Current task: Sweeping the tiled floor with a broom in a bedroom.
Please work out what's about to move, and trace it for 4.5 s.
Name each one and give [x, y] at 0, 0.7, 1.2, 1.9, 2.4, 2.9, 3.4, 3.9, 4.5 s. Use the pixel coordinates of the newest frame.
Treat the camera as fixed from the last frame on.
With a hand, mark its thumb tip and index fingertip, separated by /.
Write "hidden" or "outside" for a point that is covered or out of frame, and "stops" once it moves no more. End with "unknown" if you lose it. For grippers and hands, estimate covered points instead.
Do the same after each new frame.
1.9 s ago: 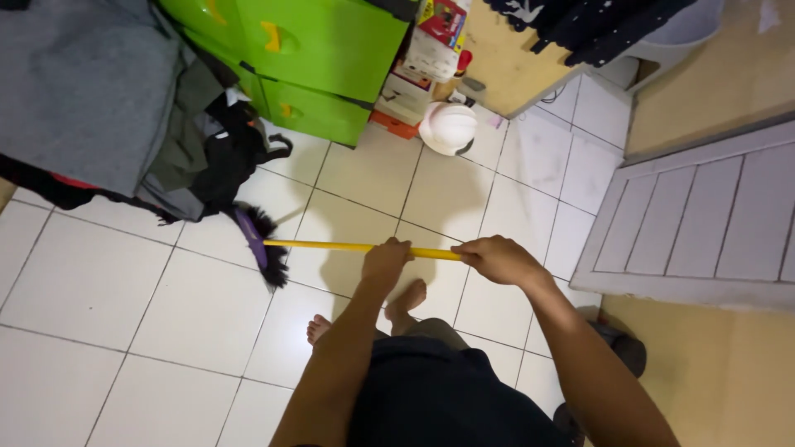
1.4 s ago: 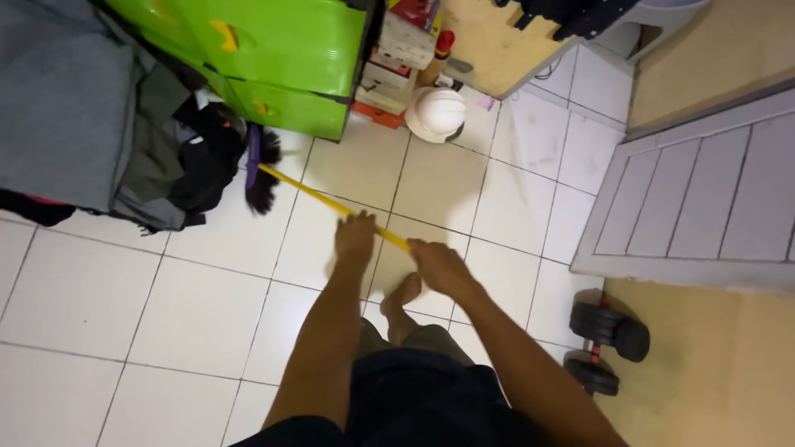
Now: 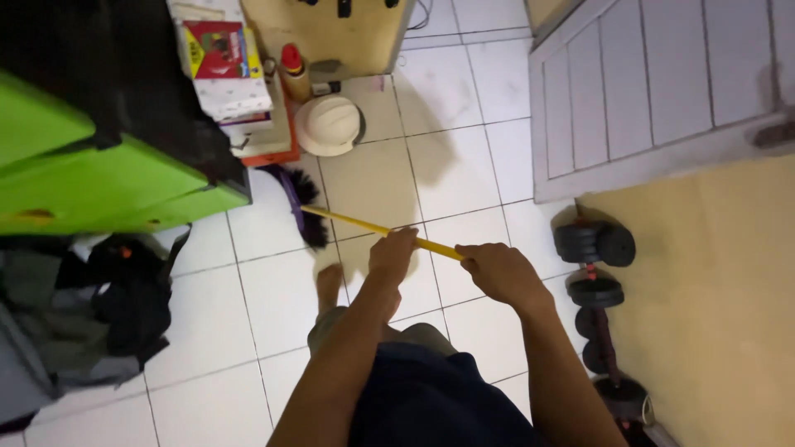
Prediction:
broom with yellow handle and purple head: [366, 226] [425, 173] [510, 113] [507, 71] [468, 40] outside [553, 21] [599, 29] outside
left hand: [417, 242]/[417, 235] [490, 190]/[487, 183] [545, 134]/[538, 137] [534, 103]/[533, 96] [505, 64]/[501, 63] [578, 25]/[573, 22] [569, 56]/[563, 51] [621, 60]/[615, 57] [621, 52]/[620, 45]
right hand: [470, 263]/[464, 250] [547, 183]/[539, 181] [615, 133]/[602, 123] [614, 70]/[603, 73] [572, 18]/[568, 28] outside outside/[659, 8] [727, 8]/[717, 14] [729, 3]/[720, 14]

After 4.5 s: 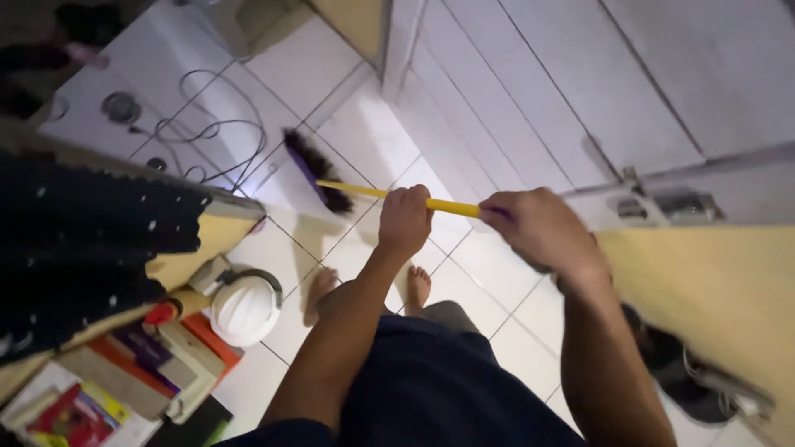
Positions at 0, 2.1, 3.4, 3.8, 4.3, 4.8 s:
broom with yellow handle and purple head: [383, 195] [410, 392] [340, 147] [329, 101] [295, 37] outside
small pink scrap: [257, 227] [257, 227] [257, 227] [257, 227] outside hidden
left hand: [429, 206]/[422, 201] [411, 443]/[418, 436] [376, 203]/[382, 198] [363, 155]/[368, 148] [338, 99]/[344, 91] [310, 31]/[313, 25]

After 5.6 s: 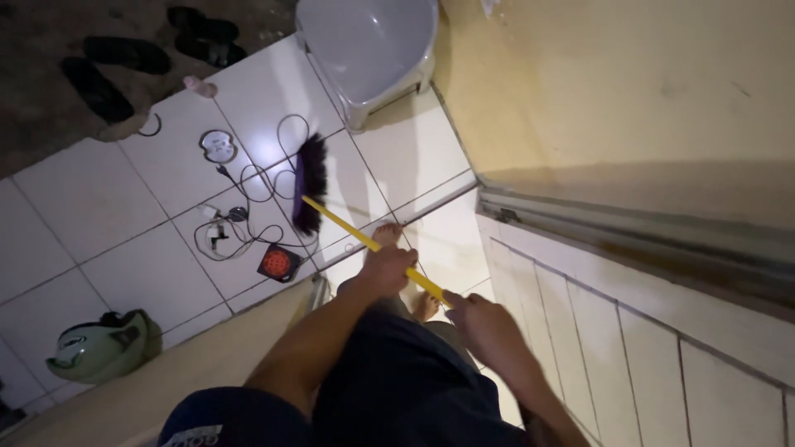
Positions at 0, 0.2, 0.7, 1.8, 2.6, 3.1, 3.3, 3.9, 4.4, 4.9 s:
broom with yellow handle and purple head: [360, 236] [344, 216] [336, 150] [371, 192] outside [353, 173] [359, 203] [303, 94] [264, 11] [289, 92]
long black power cord: [271, 178] [254, 163] [247, 162] [253, 145] [253, 145] [253, 145] [253, 145] [253, 145] [192, 125] [190, 123]
left hand: [408, 274]/[412, 264] [390, 250]/[396, 236] [398, 188]/[392, 187] [417, 236]/[410, 235] [361, 24]/[359, 20] [376, 71]/[372, 72] [359, 110]/[361, 120] [322, 23]/[327, 28] outside [311, 10]/[312, 16]
right hand: [452, 317]/[447, 295] [428, 297]/[423, 274] [445, 234]/[441, 215] [451, 267]/[450, 253] [413, 21]/outside outside outside/[292, 3] outside outside outside

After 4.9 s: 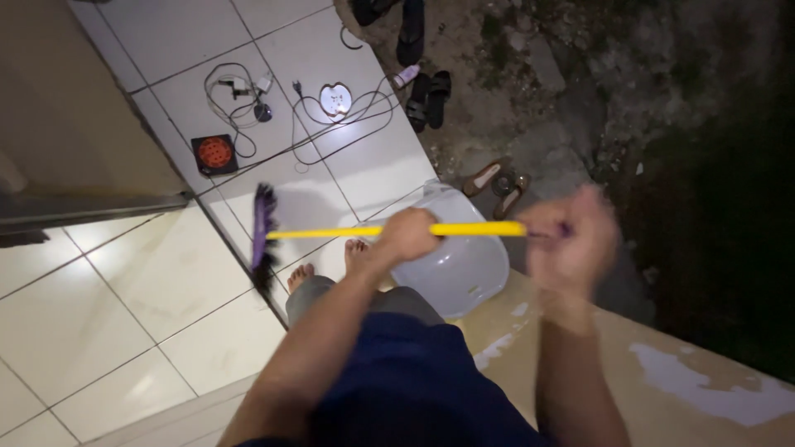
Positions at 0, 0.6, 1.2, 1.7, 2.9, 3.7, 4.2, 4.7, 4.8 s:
broom with yellow handle and purple head: [373, 231] [431, 210] [374, 265] [198, 392] [347, 320] [392, 240] [79, 445] outside outside
left hand: [443, 241]/[439, 238] [479, 243]/[479, 241] [458, 290]/[462, 286] [287, 328]/[286, 317] [399, 265]/[397, 266] [469, 242]/[465, 232] [191, 347]/[197, 342] [63, 324]/[66, 336] [59, 310]/[60, 320]
right hand: [601, 199]/[574, 230] [618, 253]/[586, 271] [676, 387]/[602, 377] [318, 262]/[325, 291] [417, 234]/[440, 256] [500, 301]/[503, 321] outside outside outside

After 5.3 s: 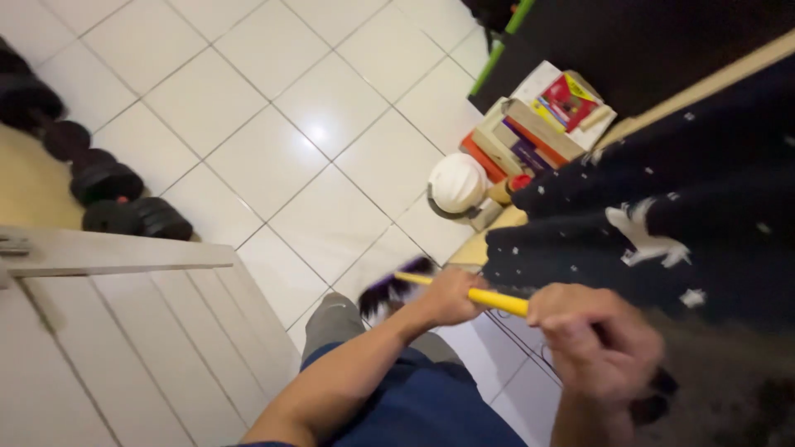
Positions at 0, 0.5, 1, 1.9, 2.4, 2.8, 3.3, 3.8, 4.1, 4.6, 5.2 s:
broom with yellow handle and purple head: [441, 286] [255, 126] [279, 136] [420, 325] [420, 317] [431, 314] [432, 241] [439, 219] [439, 244] [420, 330] [481, 440]
left hand: [490, 303]/[480, 301] [314, 156]/[302, 161] [318, 193]/[314, 184] [412, 401]/[417, 397] [410, 379]/[416, 384] [431, 383]/[448, 379] [420, 288]/[442, 293] [421, 267]/[430, 271] [417, 299]/[433, 295] [385, 357]/[390, 361] [447, 441]/outside
right hand: [561, 315]/[555, 321] [336, 166]/[342, 165] [292, 217]/[310, 182] outside/[432, 438] [406, 431]/[423, 424] [461, 392]/[491, 393] [470, 263]/[488, 266] [463, 219]/[476, 226] [449, 288]/[470, 304] outside outside

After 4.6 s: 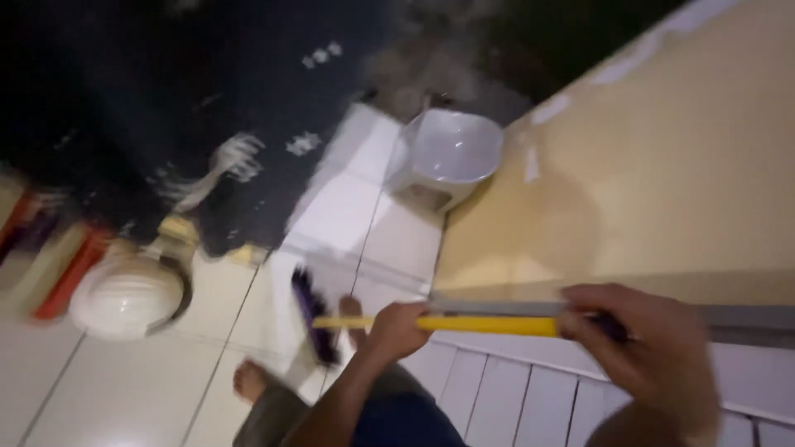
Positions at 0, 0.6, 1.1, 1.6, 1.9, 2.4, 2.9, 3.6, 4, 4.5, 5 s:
broom with yellow handle and purple head: [416, 323] [464, 233] [462, 234] [458, 268] [414, 243] [456, 210] [433, 202] outside outside outside outside
left hand: [431, 327]/[429, 319] [456, 241]/[458, 235] [462, 238]/[463, 235] [467, 288]/[480, 274] [423, 270]/[426, 267] [481, 217]/[462, 229] [447, 219]/[441, 218] [293, 439]/outside outside outside outside
right hand: [572, 326]/[575, 304] [545, 253]/[549, 247] [537, 268]/[539, 261] [522, 287]/[523, 283] [453, 299]/[455, 293] [559, 226]/[557, 236] [468, 279]/[485, 268] outside outside outside outside

